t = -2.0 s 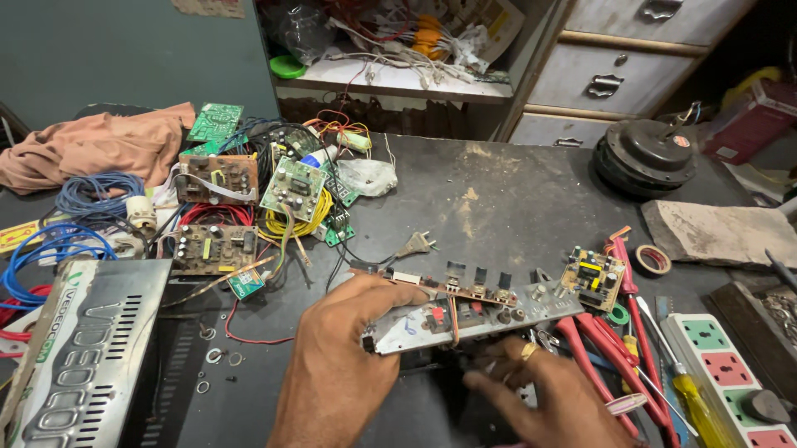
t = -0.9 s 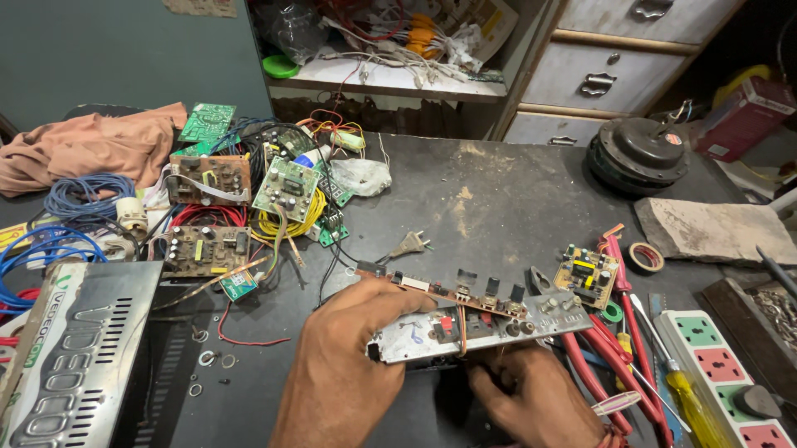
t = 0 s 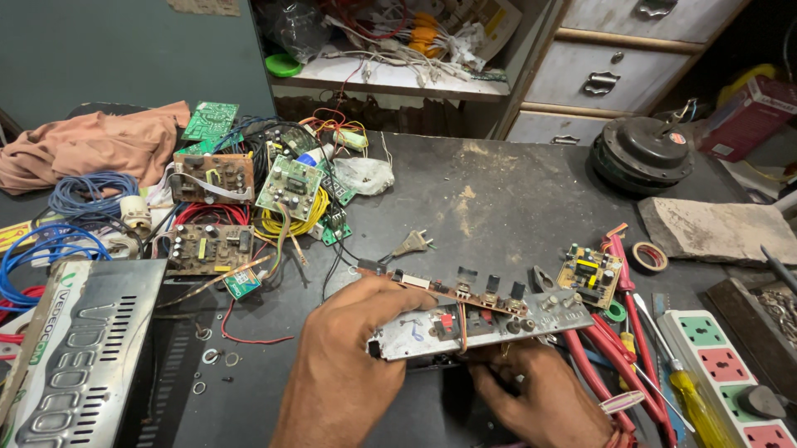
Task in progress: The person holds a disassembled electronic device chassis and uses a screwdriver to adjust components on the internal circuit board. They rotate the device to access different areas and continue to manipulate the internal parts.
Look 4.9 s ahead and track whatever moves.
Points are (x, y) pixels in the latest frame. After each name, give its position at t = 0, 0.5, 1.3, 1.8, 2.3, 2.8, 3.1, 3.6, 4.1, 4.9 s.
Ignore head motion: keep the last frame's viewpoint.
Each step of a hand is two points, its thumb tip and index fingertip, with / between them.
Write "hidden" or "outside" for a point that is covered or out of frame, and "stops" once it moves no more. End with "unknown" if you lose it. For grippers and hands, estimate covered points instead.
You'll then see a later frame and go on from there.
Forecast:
metal device chassis: (476, 333) (483, 336) (476, 331) (477, 331) (478, 331) (482, 314) (477, 310) (492, 324) (492, 328) (497, 338)
display circuit board with ribbon cable: (446, 290) (452, 292) (446, 287) (448, 288) (448, 287) (438, 270) (437, 270) (453, 281) (456, 285) (461, 294)
left hand: (409, 333)/(425, 295) (416, 333)/(429, 296) (411, 330)/(426, 289) (415, 331)/(427, 293) (412, 331)/(426, 291) (397, 319)/(411, 277) (394, 319)/(408, 275) (407, 328)/(424, 286) (415, 331)/(430, 293) (418, 336)/(437, 299)
right hand: (475, 378)/(471, 356) (486, 382)/(488, 366) (486, 375)/(477, 346) (489, 377)/(482, 356) (490, 374)/(484, 353) (503, 355)/(505, 332) (491, 370)/(504, 354) (495, 368)/(496, 339) (495, 378)/(506, 361) (492, 379)/(482, 348)

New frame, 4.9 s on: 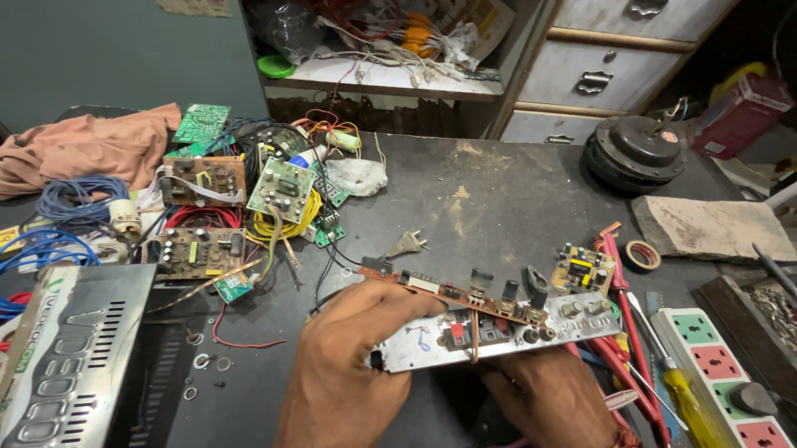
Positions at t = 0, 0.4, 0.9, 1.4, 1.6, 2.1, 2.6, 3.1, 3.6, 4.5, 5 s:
metal device chassis: (492, 339) (487, 335) (463, 320) (463, 315) (475, 315) (503, 331) (462, 310) (470, 319) (423, 301) (443, 340) (457, 355)
display circuit board with ribbon cable: (456, 295) (450, 291) (423, 275) (420, 271) (429, 273) (461, 289) (418, 264) (429, 278) (392, 246) (413, 285) (435, 303)
left hand: (413, 338)/(432, 301) (413, 333)/(426, 296) (385, 323)/(401, 282) (382, 325)/(397, 280) (391, 324)/(404, 281) (423, 337)/(438, 295) (382, 317)/(396, 274) (389, 328)/(408, 282) (332, 319)/(355, 262) (352, 349)/(387, 298) (390, 348)/(419, 305)
right hand: (489, 380)/(478, 349) (490, 380)/(478, 351) (485, 398)/(502, 390) (503, 344)/(502, 354) (507, 340)/(488, 344) (513, 347)/(504, 335) (534, 320)/(504, 330) (530, 324)/(504, 333) (526, 327)/(492, 330) (552, 298)/(522, 305) (540, 287)/(523, 277)

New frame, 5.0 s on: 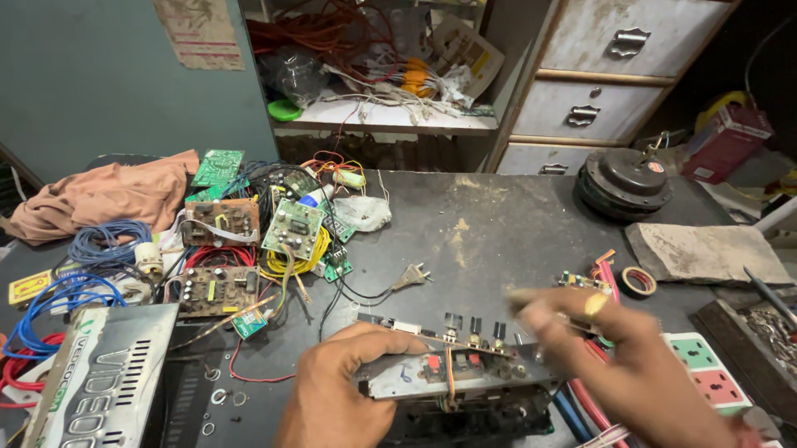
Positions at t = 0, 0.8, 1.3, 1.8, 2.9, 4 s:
metal device chassis: (458, 388) (459, 370) (456, 374) (453, 373) (452, 372) (447, 370)
display circuit board with ribbon cable: (436, 337) (493, 392) (505, 432) outside (478, 414) (468, 402)
left hand: (395, 383)/(421, 340) (389, 379)/(395, 336) (376, 371)/(394, 334) (391, 373)/(398, 333) (376, 368)/(397, 332) (370, 369)/(389, 334)
right hand: (533, 320)/(518, 310) (567, 408)/(569, 398) (565, 419)/(555, 399) outside (538, 440)/(529, 424) (526, 428)/(520, 409)

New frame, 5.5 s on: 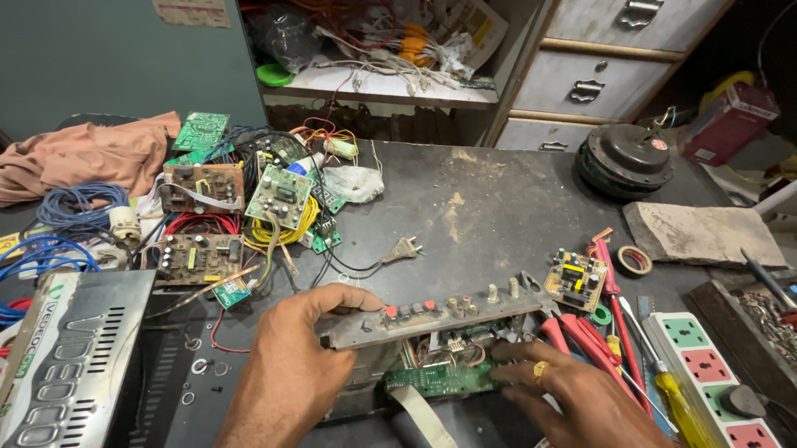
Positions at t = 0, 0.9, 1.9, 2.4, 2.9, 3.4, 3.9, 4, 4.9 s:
left hand: (352, 342)/(372, 306) (350, 338)/(369, 303) (354, 347)/(372, 306) (359, 344)/(371, 302) (362, 337)/(368, 300) (361, 337)/(369, 301) (348, 341)/(365, 298) (347, 341)/(362, 296) (337, 347)/(362, 303)
right hand: (510, 398)/(496, 376) (521, 394)/(510, 365) (491, 394)/(482, 377) (490, 390)/(478, 366) (482, 396)/(471, 368) (492, 387)/(473, 369) (493, 389)/(478, 346) (504, 383)/(499, 349) (498, 355)/(499, 329)

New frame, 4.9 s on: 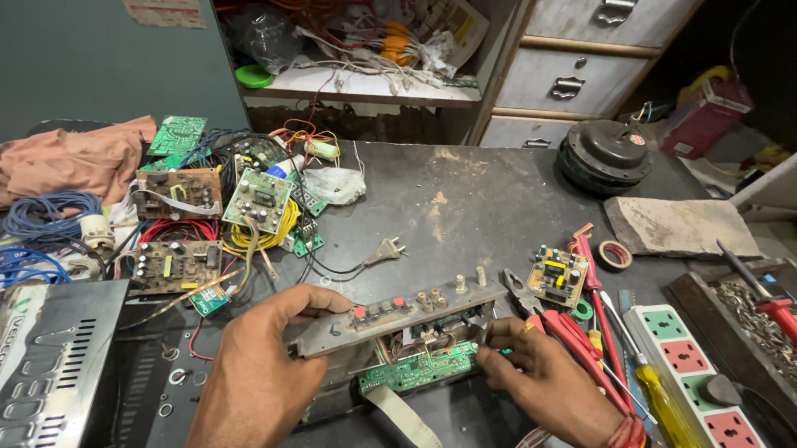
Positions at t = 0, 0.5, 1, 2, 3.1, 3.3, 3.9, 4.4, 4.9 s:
display circuit board with ribbon cable: (421, 370) (421, 368) (415, 369) (412, 366) (413, 369) (413, 367) (413, 357) (412, 357) (415, 350)
left hand: (316, 352)/(341, 306) (323, 354)/(343, 310) (319, 355)/(340, 311) (318, 353)/(341, 312) (329, 353)/(345, 316) (338, 353)/(347, 317) (341, 334)/(342, 301) stops
right hand: (480, 354)/(483, 327) (480, 366)/(489, 346) (460, 381)/(438, 347) (482, 385)/(452, 367) (459, 387)/(443, 352) (465, 384)/(445, 355) (466, 382)/(449, 362) (475, 382)/(449, 359) (475, 383)/(446, 349)

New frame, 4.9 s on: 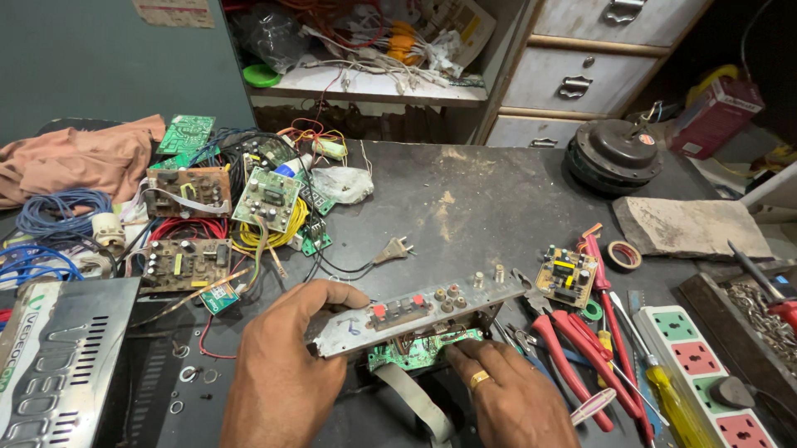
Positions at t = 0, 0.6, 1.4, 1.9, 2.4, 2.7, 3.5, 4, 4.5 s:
metal device chassis: (421, 326) (423, 326) (419, 327) (411, 317) (416, 322) (420, 321) (397, 335) (392, 332) (399, 333)
display circuit board with ribbon cable: (423, 350) (421, 350) (415, 352) (429, 346) (425, 350) (425, 351) (415, 366) (414, 368) (425, 377)
left hand: (348, 337)/(356, 299) (353, 334)/(358, 296) (350, 335)/(355, 293) (319, 345)/(345, 292) (336, 337)/(353, 289) (343, 338)/(358, 294) (339, 333)/(342, 290) (346, 342)/(334, 279) (358, 357)/(346, 279)
right hand: (483, 383)/(454, 349) (460, 374)/(454, 347) (486, 369)/(452, 345) (481, 359)/(451, 330) (485, 364)/(455, 334) (484, 365)/(454, 336) (459, 382)/(433, 354) (457, 383)/(436, 354) (462, 394)/(439, 364)

